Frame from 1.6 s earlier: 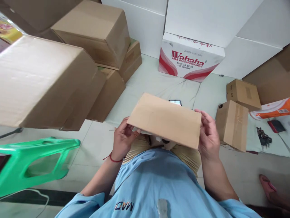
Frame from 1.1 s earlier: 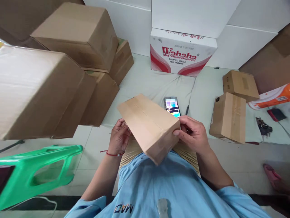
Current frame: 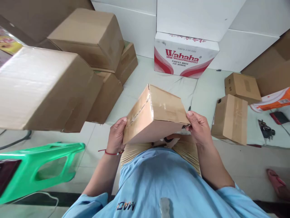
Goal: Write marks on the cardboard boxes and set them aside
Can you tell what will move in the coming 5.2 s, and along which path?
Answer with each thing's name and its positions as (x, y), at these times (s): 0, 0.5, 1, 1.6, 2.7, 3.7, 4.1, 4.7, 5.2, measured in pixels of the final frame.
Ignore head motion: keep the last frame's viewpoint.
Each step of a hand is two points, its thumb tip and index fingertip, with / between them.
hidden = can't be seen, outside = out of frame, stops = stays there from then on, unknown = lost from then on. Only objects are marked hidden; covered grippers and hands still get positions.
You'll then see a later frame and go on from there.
small brown cardboard box with black corner mark: (155, 115) (150, 119) (147, 111) stops
black and clear pen: (187, 111) (187, 111) (187, 111) (189, 118) (199, 112) (159, 87) (158, 87) (161, 88) (162, 86)
right hand: (187, 111)/(187, 122) (177, 116)/(176, 97) (191, 109)/(188, 105) (197, 117)/(196, 117) (199, 115)/(201, 114) (160, 87)/(160, 87) (159, 87)/(159, 89) (161, 89)/(161, 92) (160, 86)/(161, 88)

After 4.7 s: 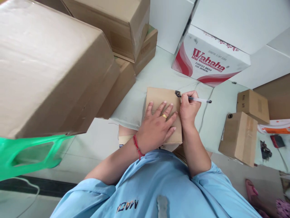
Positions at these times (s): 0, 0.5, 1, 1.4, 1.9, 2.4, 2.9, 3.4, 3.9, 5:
small brown cardboard box with black corner mark: (164, 116) (164, 117) (163, 116) (164, 116) (163, 117) (164, 117) (164, 117) (163, 116) (163, 115) (248, 100)
black and clear pen: (197, 99) (195, 97) (194, 96) (196, 99) (197, 99) (196, 99) (198, 102) (211, 129) (205, 129) (205, 129)
left hand: (175, 127)/(177, 115) (175, 126)/(177, 114) (175, 126)/(176, 114) (175, 126)/(177, 114) (175, 126)/(177, 114) (175, 127)/(176, 114) (175, 126)/(176, 114) (173, 126)/(176, 115) (150, 121)/(147, 112) (156, 128)/(158, 125)
right hand: (185, 95)/(184, 99) (184, 91)/(183, 93) (185, 92)/(184, 93) (187, 94)/(185, 94) (188, 94)/(186, 97) (183, 94)/(182, 96) (189, 96)/(187, 99) (210, 127)/(206, 122) (190, 127)/(185, 117) (252, 110)/(254, 108)

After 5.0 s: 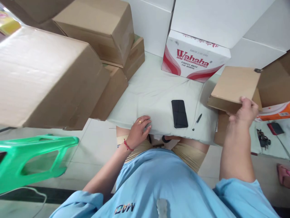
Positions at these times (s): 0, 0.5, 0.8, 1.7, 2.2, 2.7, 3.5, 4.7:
small brown cardboard box with black corner mark: (234, 90) (225, 87) (221, 85) (222, 84) (228, 84) stops
brown cardboard box with shiny taped end: (46, 78) (46, 78) (46, 78) (46, 78) (46, 78) (38, 79) (84, 79) (150, 116)

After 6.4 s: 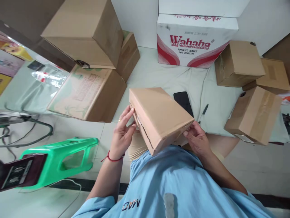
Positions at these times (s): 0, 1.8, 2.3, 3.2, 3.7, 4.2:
brown cardboard box with shiny taped end: (159, 119) (150, 128) (152, 129) (158, 131) (163, 142) (160, 120)
right hand: (184, 132)/(183, 121) (176, 140)/(169, 128) unknown

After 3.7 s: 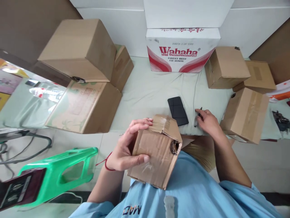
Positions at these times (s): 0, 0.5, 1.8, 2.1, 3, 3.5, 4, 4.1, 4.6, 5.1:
black and clear pen: (199, 115) (197, 114) (189, 96) (195, 98) (188, 104) (192, 107) (208, 118) (208, 120) (206, 110) (206, 110)
brown cardboard box with shiny taped end: (155, 151) (151, 128) (147, 124) (146, 125) (145, 125) (145, 126) (147, 126) (149, 125) (151, 133) (153, 131)
left hand: (150, 160)/(149, 127) (148, 128)/(133, 105) (150, 124)/(151, 110) (150, 124)/(151, 109) (149, 124)/(150, 109) (149, 125)/(149, 110) (148, 126)/(148, 110) (149, 125)/(146, 108) (147, 123)/(135, 113) (148, 119)/(141, 109)
right hand: (198, 116)/(195, 110) (203, 118)/(204, 118) (165, 100)/(167, 106) (172, 101)/(173, 107) (166, 103)/(168, 108) (169, 107)/(171, 110) (206, 116)/(203, 114) (208, 119)/(204, 115) (183, 134)/(177, 112) (169, 133)/(168, 107)

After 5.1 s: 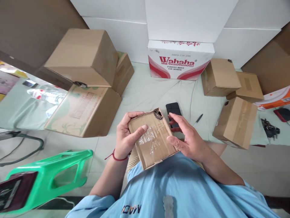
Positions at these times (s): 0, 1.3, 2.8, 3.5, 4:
black and clear pen: (198, 119) (198, 119) (202, 122) (236, 142) (156, 121)
brown cardboard box with shiny taped end: (153, 138) (170, 140) (183, 125) (229, 110) (229, 110)
left hand: (148, 125)/(142, 115) (149, 145)/(158, 127) (173, 132)/(171, 119) (206, 136)/(199, 126) (152, 131)/(150, 133)

